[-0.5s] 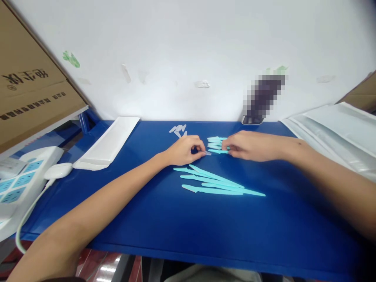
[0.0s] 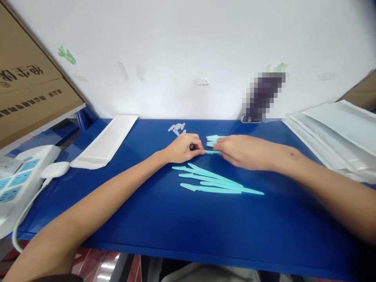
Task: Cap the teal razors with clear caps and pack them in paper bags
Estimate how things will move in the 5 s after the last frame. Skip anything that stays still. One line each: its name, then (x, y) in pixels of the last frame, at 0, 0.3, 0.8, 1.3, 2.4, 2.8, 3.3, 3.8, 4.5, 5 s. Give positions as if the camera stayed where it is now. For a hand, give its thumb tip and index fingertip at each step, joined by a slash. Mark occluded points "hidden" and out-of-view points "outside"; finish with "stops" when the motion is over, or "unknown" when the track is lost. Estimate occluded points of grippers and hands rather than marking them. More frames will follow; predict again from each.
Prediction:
teal razor: (215, 175) (215, 175) (213, 175) (227, 167) (232, 154) (233, 155) (233, 154) (217, 155) (224, 153) (229, 151)
left hand: (205, 153)/(203, 154) (203, 146)/(203, 147) (186, 134)/(195, 135) (193, 143)/(203, 146) (203, 151)/(203, 154) (203, 151)/(203, 155) (203, 152)/(203, 155) (203, 151)/(203, 155) (184, 142)/(185, 144) (183, 146)/(191, 144)
right hand: (222, 152)/(219, 157) (225, 152)/(222, 154) (214, 176)/(217, 176) (235, 169)/(237, 171) (239, 155)/(237, 157) (239, 154)/(240, 156) (238, 153)/(238, 155) (221, 156)/(220, 160) (224, 156)/(225, 156) (212, 172)/(211, 173)

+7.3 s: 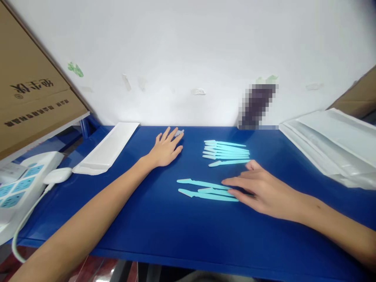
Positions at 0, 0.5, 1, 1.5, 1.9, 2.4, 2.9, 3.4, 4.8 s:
teal razor: (205, 184) (215, 181) (219, 177) (223, 172) (226, 169) (225, 158) (227, 161) (225, 161) (227, 166)
clear razor cap: hidden (189, 142) (189, 150) (199, 164) (198, 166) (199, 165) (200, 165) (200, 166) (206, 170)
left hand: (182, 146)/(183, 135) (183, 146)/(188, 144) (186, 150)/(189, 151) (199, 165)/(197, 165) (198, 168)/(193, 167) (199, 168)/(193, 168) (200, 167)/(195, 168) (200, 167)/(197, 168) (183, 146)/(184, 139)
right hand: (231, 190)/(221, 187) (237, 183)/(229, 183) unknown

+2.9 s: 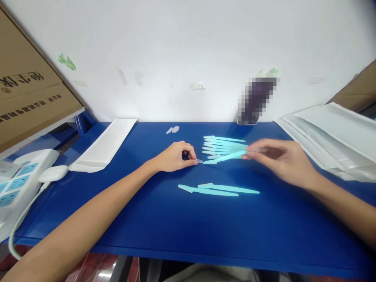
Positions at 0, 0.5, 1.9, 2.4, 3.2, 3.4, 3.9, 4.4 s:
teal razor: (229, 189) (229, 189) (229, 189) (227, 177) (230, 164) (230, 162) (231, 168) (224, 172)
clear razor cap: (199, 161) (199, 162) (206, 165) stops
clear razor cap: hidden hidden hidden hidden (186, 156) (186, 157) (186, 158) (196, 168)
left hand: (200, 163)/(195, 164) (199, 163)/(196, 164) (182, 143)/(183, 135) (184, 145)/(189, 145) (186, 154)/(190, 148) (174, 140)/(167, 147) (181, 158)/(192, 158) (192, 170)/(190, 172)
right hand: (247, 154)/(247, 154) (248, 154)/(247, 157) (244, 172)/(237, 168) (243, 178)/(235, 180) (239, 167)/(238, 171) (239, 167)/(237, 170) (238, 169)/(237, 173) (235, 173)/(234, 177)

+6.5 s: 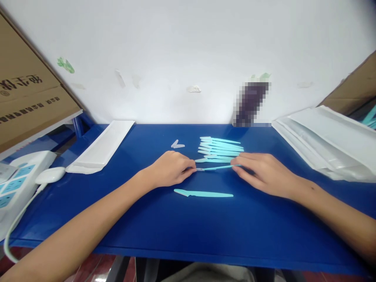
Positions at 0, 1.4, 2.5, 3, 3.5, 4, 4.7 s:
teal razor: (204, 194) (204, 194) (222, 171) (224, 169) (220, 172) (217, 182) (223, 166)
clear razor cap: (180, 146) (185, 149) (191, 152) (194, 173) hidden hidden hidden
left hand: (194, 170)/(193, 174) (179, 150)/(181, 148) (193, 154)/(195, 152) (197, 175)/(182, 171) (202, 183)/(188, 175) (213, 190)/(197, 177) (172, 145)/(165, 152)
right hand: (235, 168)/(231, 170) (224, 195)/(215, 194) (236, 173)/(238, 177) (242, 170)/(239, 172) (236, 174)/(228, 175) (226, 183)/(228, 185) (231, 166)/(232, 161)

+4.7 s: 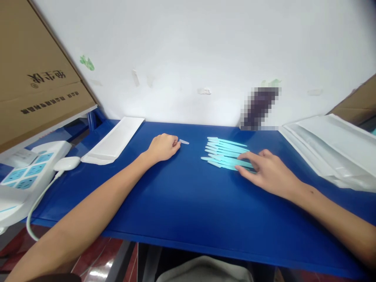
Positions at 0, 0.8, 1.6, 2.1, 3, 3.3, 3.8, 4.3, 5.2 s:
bunch of teal razors: (228, 154) (228, 153) (238, 149) (223, 164) (233, 135) (233, 138) (233, 151) (231, 156) (228, 162)
white paper bag: (116, 140) (115, 140) hidden hidden (189, 129) (188, 133) (181, 130) (180, 132) (174, 140)
left hand: (180, 143)/(173, 150) (147, 132)/(138, 127) unknown
right hand: (237, 167)/(238, 162) (229, 165)/(219, 142) (228, 153)/(234, 152) (219, 166)/(223, 167) (232, 138)/(229, 129) (224, 145)/(224, 144) (228, 159)/(230, 160) (227, 162)/(224, 163) (235, 164)/(218, 150)

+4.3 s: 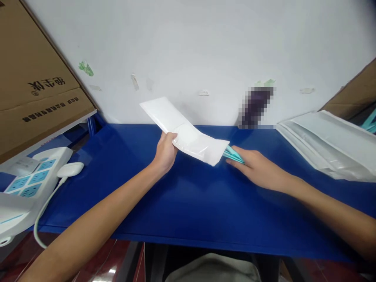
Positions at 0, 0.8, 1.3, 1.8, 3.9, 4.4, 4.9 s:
clear razor cap: (185, 143) (185, 143) (185, 143) (185, 143) (192, 142) (213, 135) (214, 136)
bunch of teal razors: (232, 154) (230, 160) (240, 174) (236, 171) hidden hidden hidden
white paper bag: (184, 133) (181, 141) (180, 171) (184, 175) hidden outside outside
white paper bag: hidden hidden hidden hidden (343, 167) (310, 166) hidden
left hand: (177, 135)/(177, 123) (177, 126)/(172, 149) (212, 194)/(219, 153) (212, 191)/(216, 163) (187, 143)/(187, 142) (210, 135)/(209, 134) (178, 132)/(177, 132)
right hand: (228, 160)/(226, 161) (236, 162)/(219, 149) (236, 189)/(242, 194) (241, 177)/(241, 177) unknown

